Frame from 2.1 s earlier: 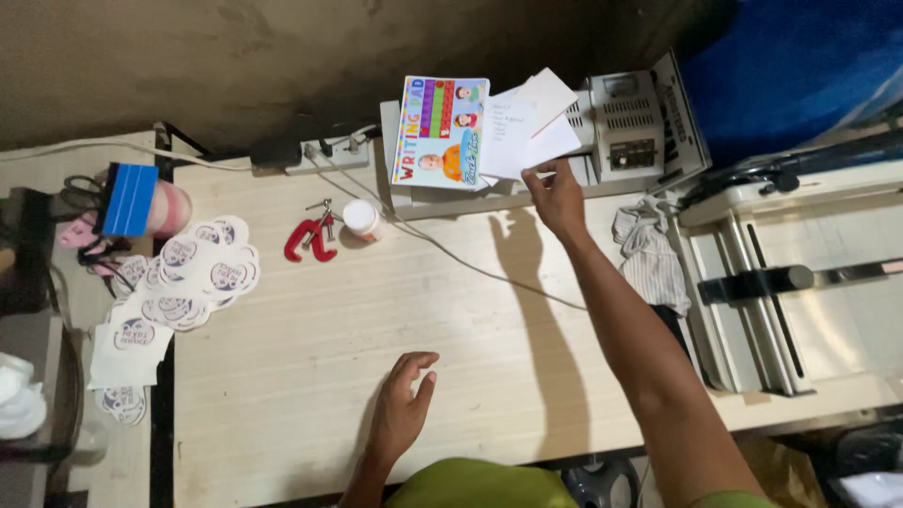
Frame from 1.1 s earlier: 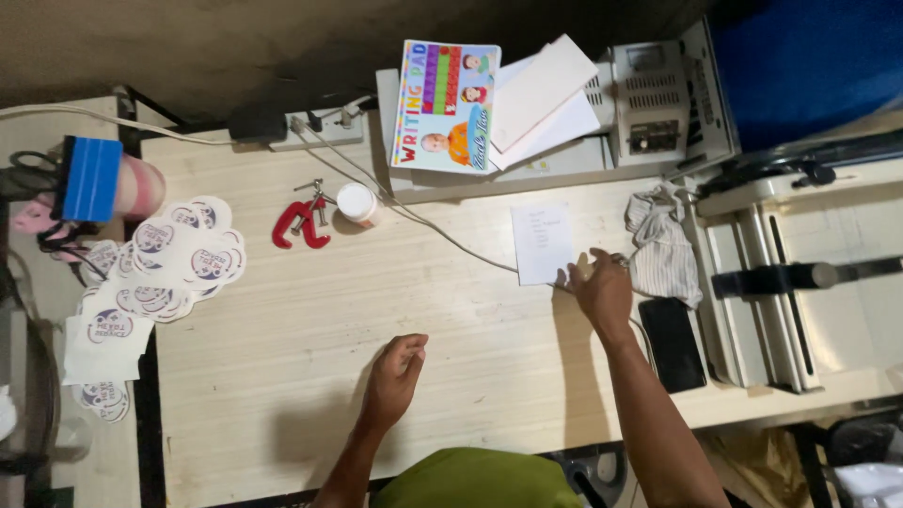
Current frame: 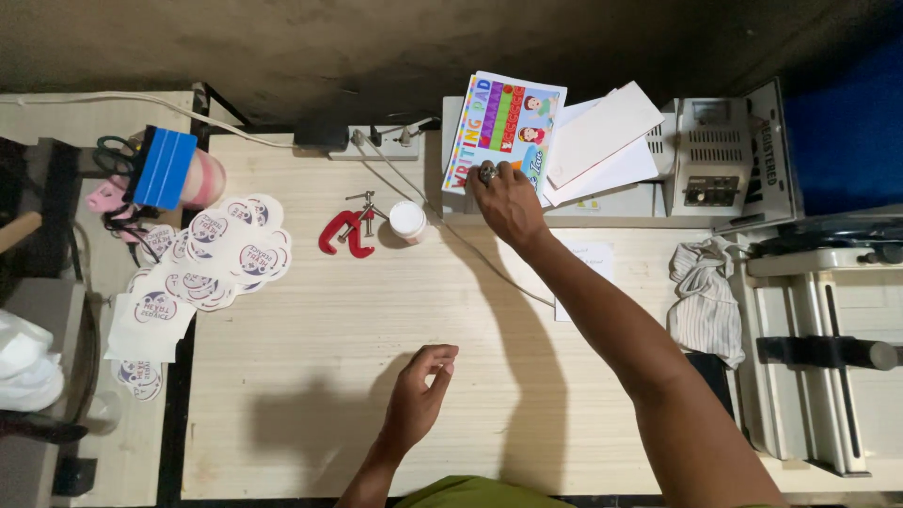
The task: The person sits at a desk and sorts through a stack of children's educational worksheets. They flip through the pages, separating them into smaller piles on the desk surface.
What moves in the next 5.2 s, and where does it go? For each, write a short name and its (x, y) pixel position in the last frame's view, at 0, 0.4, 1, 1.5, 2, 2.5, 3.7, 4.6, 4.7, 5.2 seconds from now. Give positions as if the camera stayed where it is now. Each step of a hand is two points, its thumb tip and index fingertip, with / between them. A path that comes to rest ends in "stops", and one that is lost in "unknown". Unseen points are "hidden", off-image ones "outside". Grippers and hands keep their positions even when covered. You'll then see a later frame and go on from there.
colorful Writing Pad cover sheet: (505, 133) (500, 109) (474, 353) outside hidden hidden hidden hidden (471, 461) (438, 475)
stack of lined writing sheets: hidden (504, 94) (542, 333) (463, 419) (483, 400) (476, 385) (492, 368) (486, 346) (487, 341) hidden
left hand: (451, 364)/(455, 352) (435, 349)/(438, 332) (532, 429)/(512, 359) (425, 433)/(435, 407) (417, 409)/(430, 395) (420, 395)/(428, 379) (438, 364)/(437, 361) (451, 355)/(453, 342) (449, 354)/(448, 342) (432, 344)/(428, 326)
right hand: (482, 188)/(477, 170) (558, 112)/(545, 85) (562, 360)/(560, 352) (506, 440)/(532, 377) (530, 407)/(526, 393) (518, 390)/(520, 381) (531, 385)/(556, 318) (497, 357)/(505, 334) (498, 356)/(503, 339) (492, 369)/(499, 355)

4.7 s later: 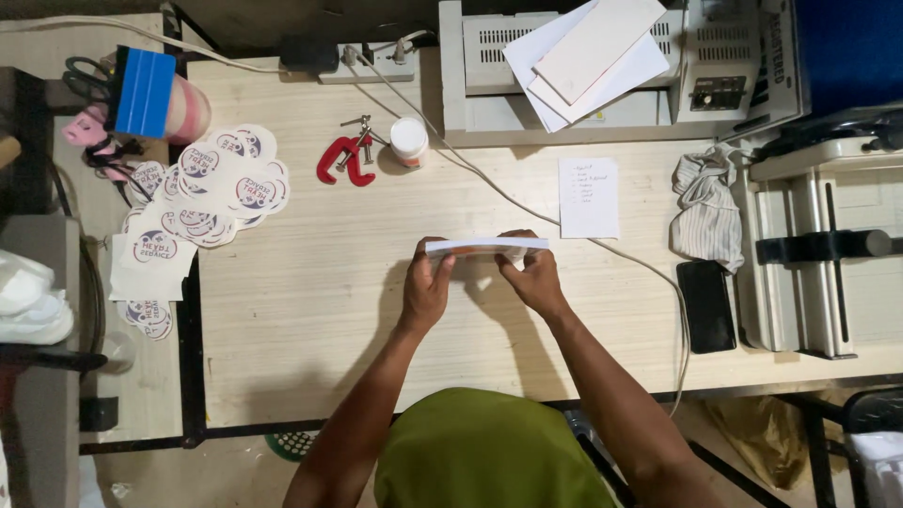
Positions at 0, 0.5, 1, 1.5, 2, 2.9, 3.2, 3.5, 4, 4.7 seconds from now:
colorful Writing Pad cover sheet: (487, 253) (458, 259) (444, 284) (422, 294) (513, 269) (525, 296) (535, 334) stops
stack of lined writing sheets: (487, 244) hidden hidden hidden (395, 276) (408, 274) (437, 261) (467, 272) (466, 284) (453, 278)
left hand: (451, 255)/(450, 245) (434, 248)/(429, 233) (439, 290)/(446, 275) (421, 298)/(426, 280) (375, 295)/(379, 282) (386, 294)/(388, 268) (416, 289)/(410, 266) (368, 316)/(405, 284) (426, 318)/(435, 306) (418, 313)/(429, 298)
right hand: (498, 261)/(502, 243) (493, 270)/(499, 257) (499, 274)/(501, 252) (492, 262)/(505, 257) (572, 257)/(569, 257) (545, 271)/(555, 247) (505, 276)/(494, 263) (534, 264)/(524, 253) (525, 258)/(539, 221) (497, 302)/(514, 283)

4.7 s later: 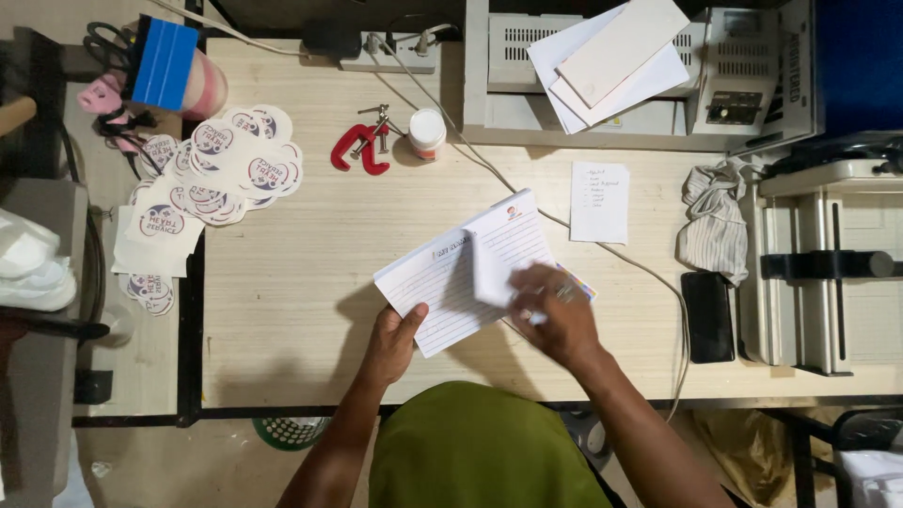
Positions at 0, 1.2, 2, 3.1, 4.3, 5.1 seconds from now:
stack of lined writing sheets: (460, 272) (456, 279) (463, 273) (448, 276) (382, 276) (412, 341)
left hand: (422, 306)/(433, 291) (418, 309)/(429, 300) (417, 307)/(431, 292) (409, 306)/(424, 291) (347, 283)/(343, 279) (359, 337)/(368, 332)
right hand: (503, 299)/(522, 281) (495, 292)/(502, 272) (529, 259)/(537, 218) (513, 251)/(537, 232) (430, 280)/(437, 281) (420, 261)/(408, 227)

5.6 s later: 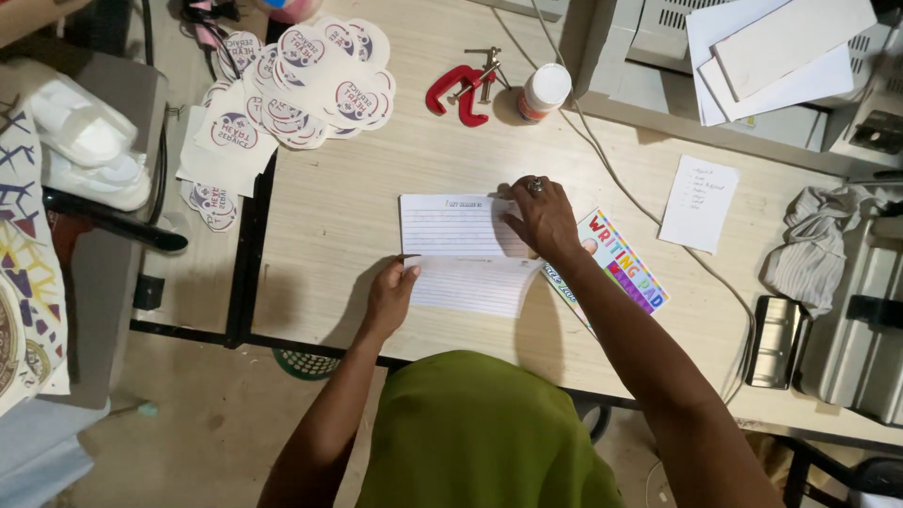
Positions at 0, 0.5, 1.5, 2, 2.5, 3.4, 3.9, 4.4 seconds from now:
stack of lined writing sheets: (471, 284) (471, 285) (475, 282) (475, 296) (476, 279) (482, 243) (526, 226) (476, 247)
brown horse and bear coloring sheet: hidden hidden hidden (480, 243) (483, 253) (489, 274) stops
left hand: (418, 269)/(423, 265) (418, 271)/(421, 263) (419, 271)/(424, 268) (421, 274)/(427, 267) (423, 273)/(428, 270) (431, 259)/(436, 241) (449, 245)/(448, 233) (431, 245)/(430, 225)
right hand: (505, 219)/(507, 193) (521, 261)/(521, 256) (540, 234)/(534, 223) (539, 273)/(533, 265) (540, 257)/(535, 246) (525, 264)/(519, 242) (571, 231)/(569, 229) (524, 243)/(521, 229)

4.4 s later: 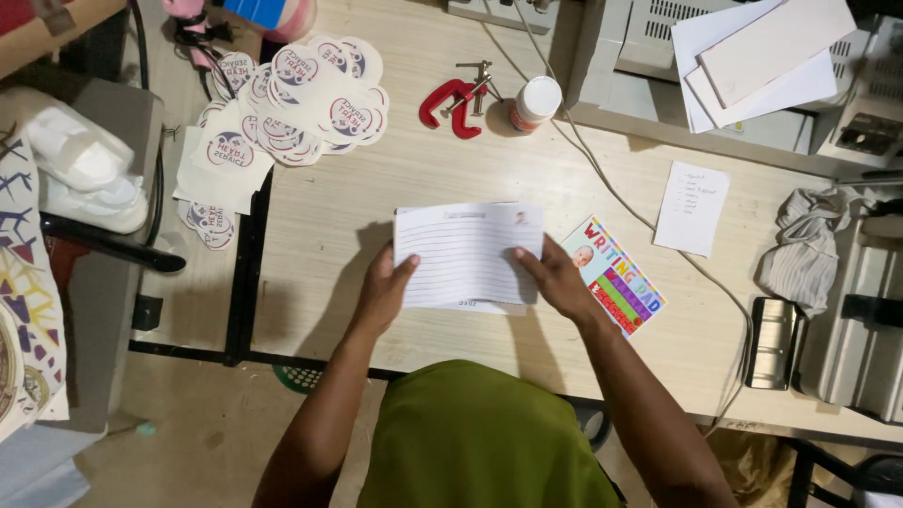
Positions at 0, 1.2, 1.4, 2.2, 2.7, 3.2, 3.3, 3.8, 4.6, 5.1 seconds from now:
stack of lined writing sheets: (468, 255) (435, 305) (417, 284) (387, 243) stops
stack of coloring worksheets: hidden (454, 232) (493, 230) (541, 220) (582, 216) stops
brown horse and bear coloring sheet: (473, 306) (468, 270) (502, 256) (541, 250) (576, 258) (612, 264) (618, 259) (638, 252) (627, 248) (571, 290)
left hand: (422, 256)/(421, 236) (392, 298)/(389, 288) (380, 282)/(379, 270) (456, 272)/(457, 252) (492, 289)/(492, 260) (501, 289)/(499, 262) (502, 290)/(501, 263) (498, 267)/(494, 241) (497, 264)/(492, 242) (479, 269)/(484, 263)
right hand: (515, 251)/(511, 237) (503, 248)/(505, 221) (543, 230)/(541, 204) (586, 233)/(613, 200) (592, 242)/(594, 239) (586, 255)/(590, 250) (587, 254)/(590, 248) (588, 258)/(594, 249) (593, 251)/(595, 248) (609, 222)/(619, 218)

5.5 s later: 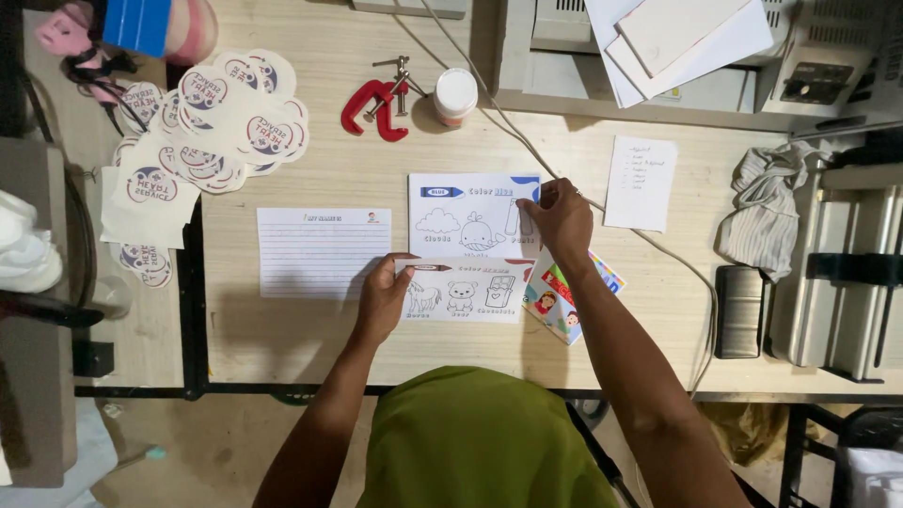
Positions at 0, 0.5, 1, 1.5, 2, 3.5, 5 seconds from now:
right hand: (519, 205)/(546, 195) (531, 203)/(546, 188) (543, 243)/(539, 241) (521, 214)/(554, 193) (538, 205)/(546, 195) (535, 205)/(546, 178) (533, 195)/(539, 195)

